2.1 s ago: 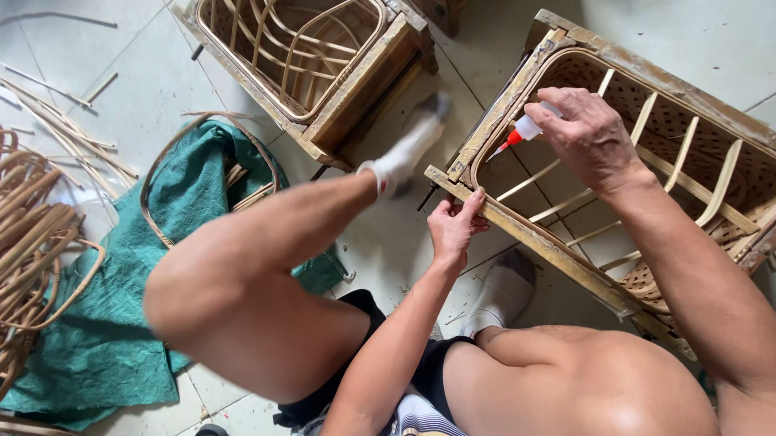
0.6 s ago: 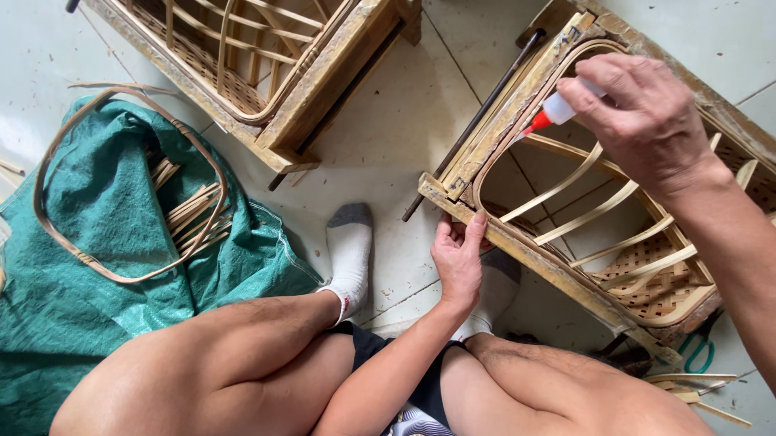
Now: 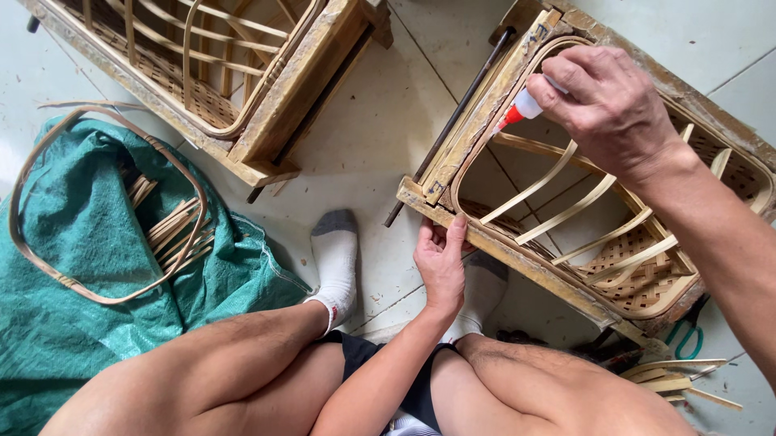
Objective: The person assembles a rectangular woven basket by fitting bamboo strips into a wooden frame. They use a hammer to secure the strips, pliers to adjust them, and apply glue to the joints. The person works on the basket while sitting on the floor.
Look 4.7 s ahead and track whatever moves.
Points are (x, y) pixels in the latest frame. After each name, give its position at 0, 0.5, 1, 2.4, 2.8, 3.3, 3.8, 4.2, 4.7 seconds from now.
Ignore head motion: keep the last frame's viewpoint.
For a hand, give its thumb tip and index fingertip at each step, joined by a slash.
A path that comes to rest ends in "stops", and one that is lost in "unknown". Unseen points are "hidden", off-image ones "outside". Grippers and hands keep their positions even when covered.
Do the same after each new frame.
small glue bottle with red nozzle: (529, 103) (557, 68) (576, 35) (603, 29) (590, 30) outside outside (651, 304) (582, 132)
wooden frame holding a woven bamboo basket: (594, 184) (598, 176) (595, 175) (593, 179) (594, 181) (616, 174) (627, 126) (584, 139) (611, 127)
left hand: (458, 219)/(457, 215) (460, 216)/(459, 213) (458, 215)/(455, 209) (456, 214)/(450, 205) (457, 215)/(451, 205) (470, 187)/(464, 181) (523, 111)/(514, 83) (478, 86)/(479, 83) (452, 175)/(442, 146)
right hand: (553, 87)/(537, 77) (577, 57)/(561, 45) (590, 25)/(579, 16) (610, 23)/(600, 18) (594, 29)/(585, 16) (757, 149)/(773, 143) (734, 233)/(740, 234) (611, 294)/(622, 280) (566, 132)/(567, 105)

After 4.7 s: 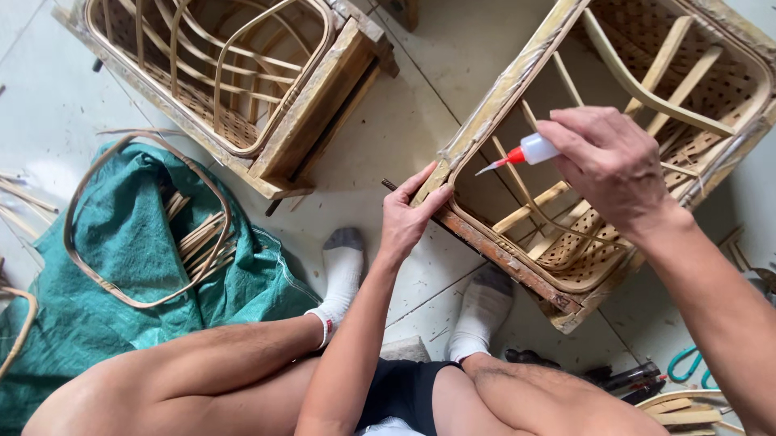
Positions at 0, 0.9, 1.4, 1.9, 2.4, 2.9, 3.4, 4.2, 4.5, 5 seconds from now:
small glue bottle with red nozzle: (536, 149) (532, 78) (536, 74) outside (661, 299) (660, 286) stops
wooden frame holding a woven bamboo basket: (600, 139) (583, 131) (594, 135) (598, 163) (566, 173) (573, 174) (592, 177) (597, 168) (590, 163) (600, 162)
red and black handled pliers: (610, 367) (610, 367) (610, 367) (610, 367) (610, 367) outside (593, 334) (547, 185) (534, 167) (540, 171)
left hand: (446, 192)/(438, 165) (442, 185)/(433, 158) (439, 187)/(431, 159) (440, 173)/(439, 154) (437, 170)/(438, 150) (450, 151)/(448, 139) (480, 149)/(481, 130) (493, 145)/(489, 116) stops
right hand: (548, 147)/(542, 122) (558, 72)/(548, 65) (562, 69)/(546, 60) (720, 241)/(745, 235) (622, 302)/(646, 300) (522, 391)/(551, 395) (502, 421)/(513, 407) (556, 222)/(547, 208) (545, 208)/(551, 207) (556, 214)/(553, 212)

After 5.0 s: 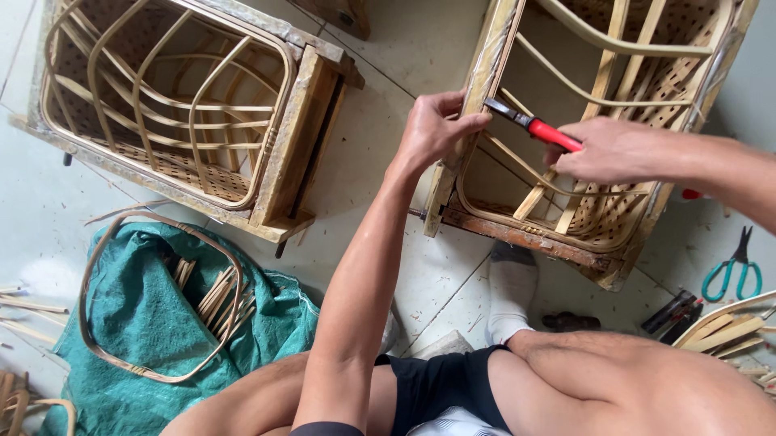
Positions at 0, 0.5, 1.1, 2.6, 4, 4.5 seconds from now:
small glue bottle with red nozzle: (691, 194) (691, 194) (691, 194) (725, 192) (509, 92) (550, 18)
wooden frame holding a woven bamboo basket: (594, 99) (593, 101) (594, 106) (630, 99) (600, 76) (602, 59)
red and black handled pliers: (541, 130) (534, 132) (557, 89) (651, 256) stops
left hand: (486, 121)/(470, 92) (473, 147)/(460, 113) (484, 105)/(475, 81) (427, 188)/(438, 176) (415, 174)/(411, 154) (412, 171)/(407, 151)
right hand: (566, 165)/(562, 162) (560, 165)/(577, 171) (584, 120)/(597, 126) (705, 188)/(722, 182) (532, 73)/(504, 66) outside

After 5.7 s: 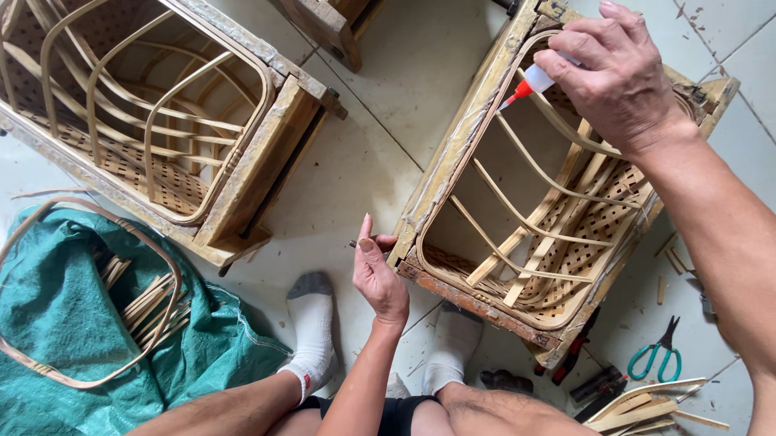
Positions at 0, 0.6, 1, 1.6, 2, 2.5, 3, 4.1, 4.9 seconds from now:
small glue bottle with red nozzle: (538, 78) (556, 30) (586, 10) (620, 71) (617, 65) (649, 97) (647, 107) (513, 321) (525, 331)
wooden frame holding a woven bamboo basket: (560, 184) (556, 179) (553, 183) (542, 189) (542, 190) (540, 195) (539, 194) (567, 185) (561, 192)
left hand: (367, 242)/(367, 217) (366, 242)/(366, 218) (369, 241)/(375, 221) (366, 242)/(372, 221) (367, 243)/(372, 222) (368, 243)/(373, 223) (368, 243)/(374, 223) (372, 241)/(395, 225) (370, 243)/(393, 227)
right hand: (559, 59)/(544, 56) (578, 10)/(566, 6) (614, 1)/outside (623, 91)/(636, 72) (633, 80)/(643, 67) (652, 112)/(663, 97) (657, 119)/(666, 107) (513, 337)/(523, 308) (529, 349)/(537, 320)

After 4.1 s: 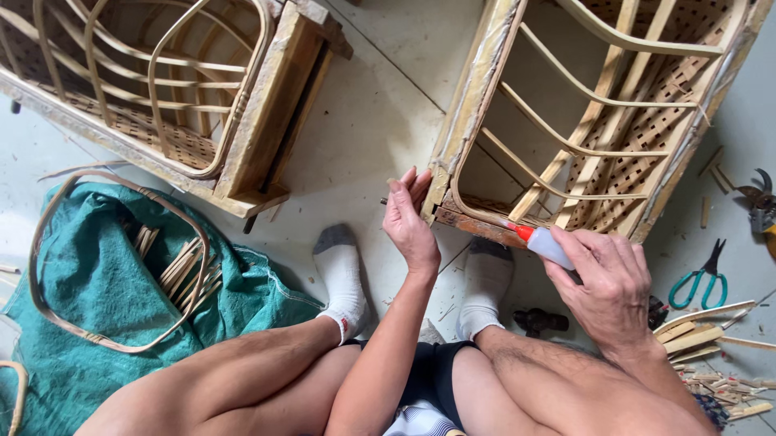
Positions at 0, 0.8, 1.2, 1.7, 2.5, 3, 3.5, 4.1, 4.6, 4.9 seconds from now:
small glue bottle with red nozzle: (547, 245) (561, 253) (571, 259) (608, 273) (611, 271) (620, 262) (644, 221) (682, 154) (695, 140) (708, 112)
wooden frame holding a woven bamboo basket: (594, 91) (588, 100) (588, 106) (582, 111) (573, 111) (577, 111) (582, 109) (581, 99) stops
right hand: (549, 262)/(556, 230) (567, 272)/(572, 240) (578, 278)/(583, 248) (612, 290)/(623, 262) (617, 274)/(603, 272) (629, 258)/(612, 259) (656, 221)/(633, 226) (694, 151)/(666, 159) (711, 134)/(681, 140) (726, 104)/(690, 117)

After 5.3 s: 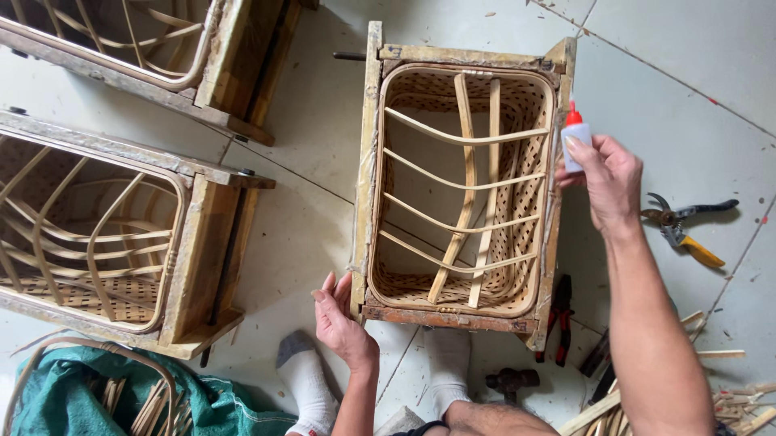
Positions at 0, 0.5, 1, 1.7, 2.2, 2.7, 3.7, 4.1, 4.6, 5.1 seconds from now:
small glue bottle with red nozzle: (576, 142) (573, 82) (560, 73) (523, 67) (496, 57) (501, 48) (404, 156) (378, 149) (371, 114) (628, 68)
wooden frame holding a woven bamboo basket: (463, 188) (462, 184) (460, 186) (460, 184) (458, 182) (461, 180) (466, 179) (465, 171) (463, 177) (463, 197)
left hand: (317, 295)/(333, 273) (317, 294)/(333, 273) (317, 295)/(333, 274) (318, 297)/(334, 275) (319, 298)/(336, 276) (320, 296)/(338, 274) (319, 298)/(338, 276) (319, 298)/(336, 275) (317, 297)/(335, 275) (298, 252)/(326, 242)
right hand: (572, 144)/(570, 143) (576, 105)/(586, 80) (566, 91)/(573, 70) (536, 79)/(535, 61) (511, 70)/(511, 52) (504, 73)/(510, 41) (410, 141)/(399, 132) (391, 131)/(368, 127) (378, 92)/(364, 92) (598, 94)/(609, 82)

